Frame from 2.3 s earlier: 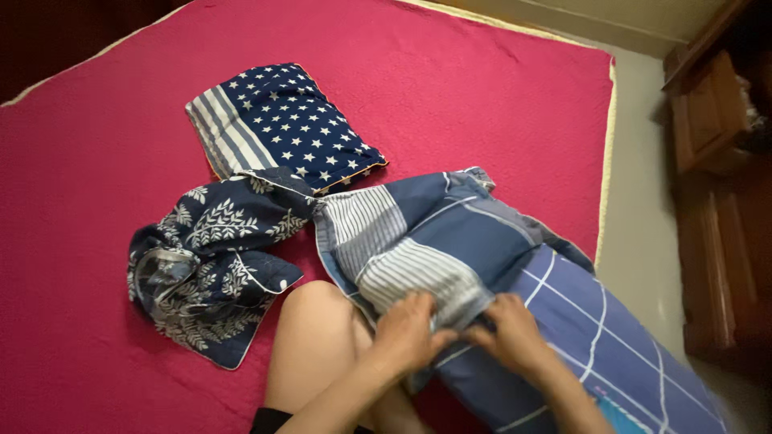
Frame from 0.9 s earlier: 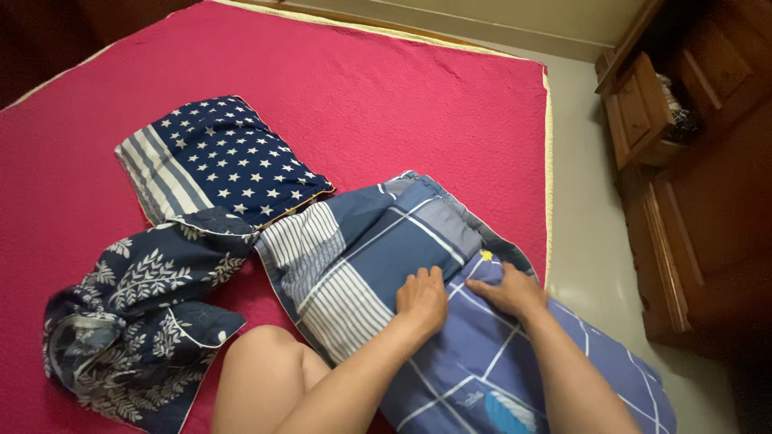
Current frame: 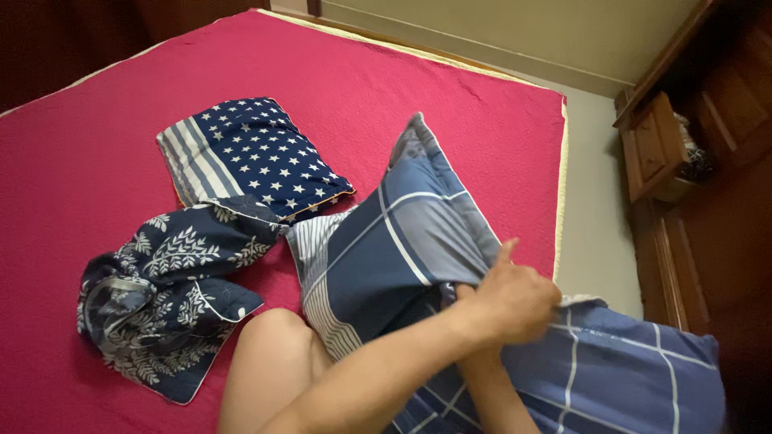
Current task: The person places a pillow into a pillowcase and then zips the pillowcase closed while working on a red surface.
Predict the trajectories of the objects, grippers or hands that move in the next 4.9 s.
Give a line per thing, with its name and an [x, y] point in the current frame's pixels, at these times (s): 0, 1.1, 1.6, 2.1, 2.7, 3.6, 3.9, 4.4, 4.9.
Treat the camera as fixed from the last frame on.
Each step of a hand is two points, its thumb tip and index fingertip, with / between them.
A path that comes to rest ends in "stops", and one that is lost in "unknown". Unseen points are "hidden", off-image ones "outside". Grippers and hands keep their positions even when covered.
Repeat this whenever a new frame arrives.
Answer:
blue plaid and striped pillowcase: [392, 253] [412, 260] [441, 234] [411, 228] [411, 231] [407, 242] [411, 244] [409, 241] [419, 258]
purple-blue pillow with white grid lines: [555, 362] [533, 373] [512, 354] [514, 338] [502, 335] [505, 360] [496, 365] [502, 351] [510, 372]
left hand: [542, 318]/[539, 313] [400, 335]/[397, 332] [395, 304]/[367, 289] [393, 323]/[389, 317] [406, 326]/[393, 300] [411, 341]/[408, 339] [486, 293]/[478, 285] [529, 274]/[525, 264] [515, 325]/[518, 314]
right hand: [446, 300]/[457, 294] [439, 334]/[441, 314] [495, 294]/[504, 283] [412, 315]/[401, 296] [405, 325]/[411, 305] [445, 322]/[439, 314] [501, 291]/[528, 292] [471, 292]/[483, 290] [483, 309]/[496, 309]

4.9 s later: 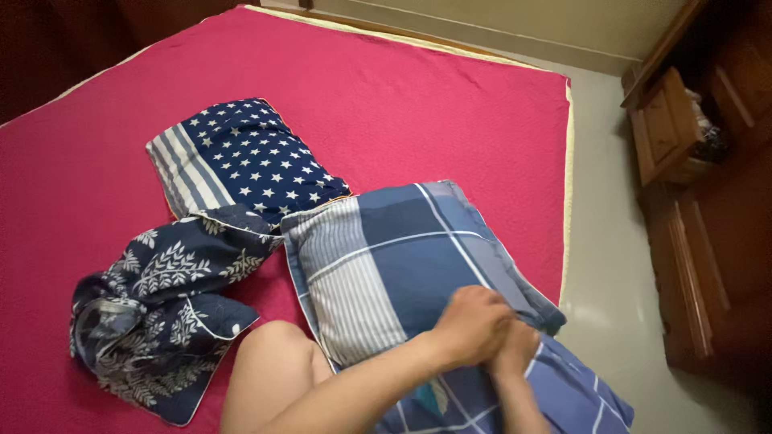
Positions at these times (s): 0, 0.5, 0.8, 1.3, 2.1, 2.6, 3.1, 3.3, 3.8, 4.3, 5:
blue plaid and striped pillowcase: [404, 268] [410, 269] [407, 271] [434, 248] [417, 257] [407, 263] [406, 251] [415, 263] [408, 273] [416, 276] [413, 254]
purple-blue pillow with white grid lines: [507, 380] [508, 390] [503, 385] [488, 372] [459, 374] [462, 392] [484, 379] [468, 361] [463, 382] [490, 392] [475, 363]
left hand: [505, 335]/[509, 323] [375, 355]/[374, 342] [406, 368]/[411, 354] [388, 342]/[379, 331] [405, 328]/[398, 308] [452, 361]/[449, 355] [536, 311]/[535, 303] [569, 347]/[563, 340] [442, 357]/[444, 333] [397, 373]/[396, 364] [374, 357]/[371, 342]
right hand: [476, 314]/[491, 314] [376, 423]/[399, 355] [419, 348]/[425, 355] [437, 303]/[446, 293] [458, 324]/[464, 304] [492, 340]/[523, 330] [491, 325]/[501, 323] [508, 315]/[520, 323] [474, 354]/[512, 329] [397, 375]/[402, 367] [424, 304]/[436, 309]

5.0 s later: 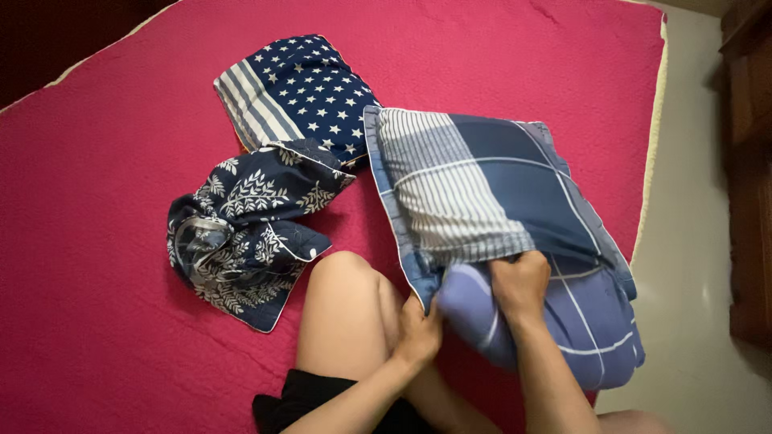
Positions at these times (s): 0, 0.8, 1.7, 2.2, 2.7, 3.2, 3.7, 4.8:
blue plaid and striped pillowcase: [482, 199] [479, 199] [486, 207] [485, 204] [499, 217] [491, 219] [502, 219] [501, 224]
purple-blue pillow with white grid lines: [543, 307] [549, 295] [535, 312] [563, 297] [511, 293] [527, 312] [503, 317] [530, 317]
left hand: [439, 295]/[434, 282] [440, 316]/[424, 302] [544, 260]/[538, 255] [623, 284]/[623, 274] [635, 328]/[651, 331] [567, 259]/[563, 244] [598, 268]/[586, 258] [468, 267]/[455, 270]
right hand: [493, 248]/[504, 254] [445, 289]/[444, 274] [599, 312]/[598, 299] [583, 318]/[604, 285] [565, 303]/[588, 297] [574, 313]/[574, 302] [546, 298]/[549, 282] [473, 310]/[473, 304]

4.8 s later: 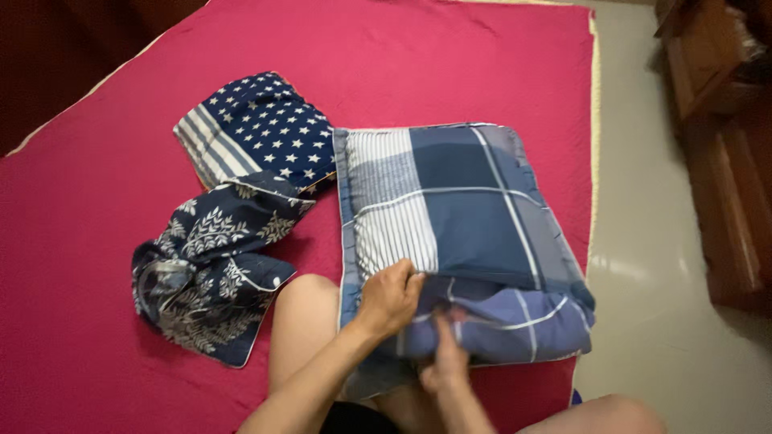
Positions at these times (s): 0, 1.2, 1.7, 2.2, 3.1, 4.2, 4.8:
blue plaid and striped pillowcase: [449, 229] [441, 206] [436, 202] [434, 207] [438, 211] [447, 220] [464, 229]
purple-blue pillow with white grid lines: [495, 316] [469, 262] [465, 256] [462, 256] [461, 255] [456, 291] [463, 296]
left hand: [422, 275]/[410, 279] [526, 282]/[547, 263] [505, 251]/[507, 246] [535, 271]/[543, 252] [513, 249]/[517, 242] [514, 343]/[536, 333] [432, 361]/[437, 349]
right hand: [439, 316]/[440, 310] [510, 298]/[512, 278] [522, 294]/[514, 280] [529, 287]/[525, 281] [531, 298]/[530, 290] [551, 343]/[545, 337] [438, 326]/[429, 276]

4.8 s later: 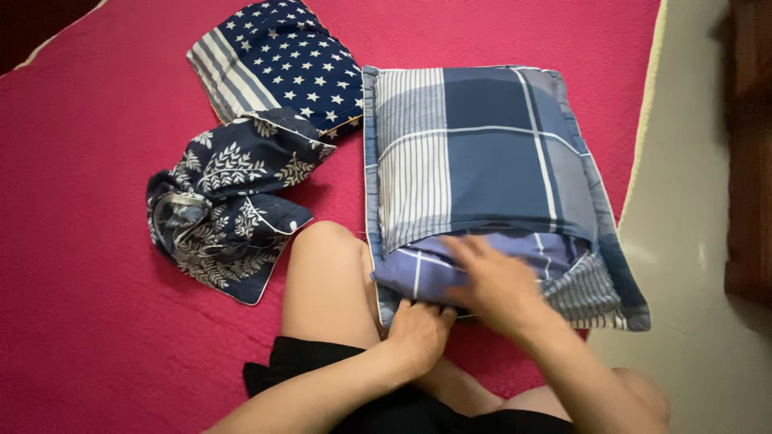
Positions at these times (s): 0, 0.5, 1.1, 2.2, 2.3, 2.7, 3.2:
blue plaid and striped pillowcase: [489, 193] [488, 194] [486, 199] [482, 205] stops
purple-blue pillow with white grid lines: [482, 263] [503, 257] [511, 265] stops
left hand: [442, 324]/[448, 313] [429, 319]/[421, 303] [382, 282]/[379, 267] [401, 273]/[396, 262] [404, 272]/[399, 263] [412, 270]/[407, 256] [455, 244]/[455, 241]
right hand: [453, 291]/[448, 239] [456, 289]/[439, 287] [399, 277]/[407, 269] [413, 262]/[416, 262] [418, 263]/[421, 263] [487, 245]/[494, 247] [495, 245]/[501, 248]

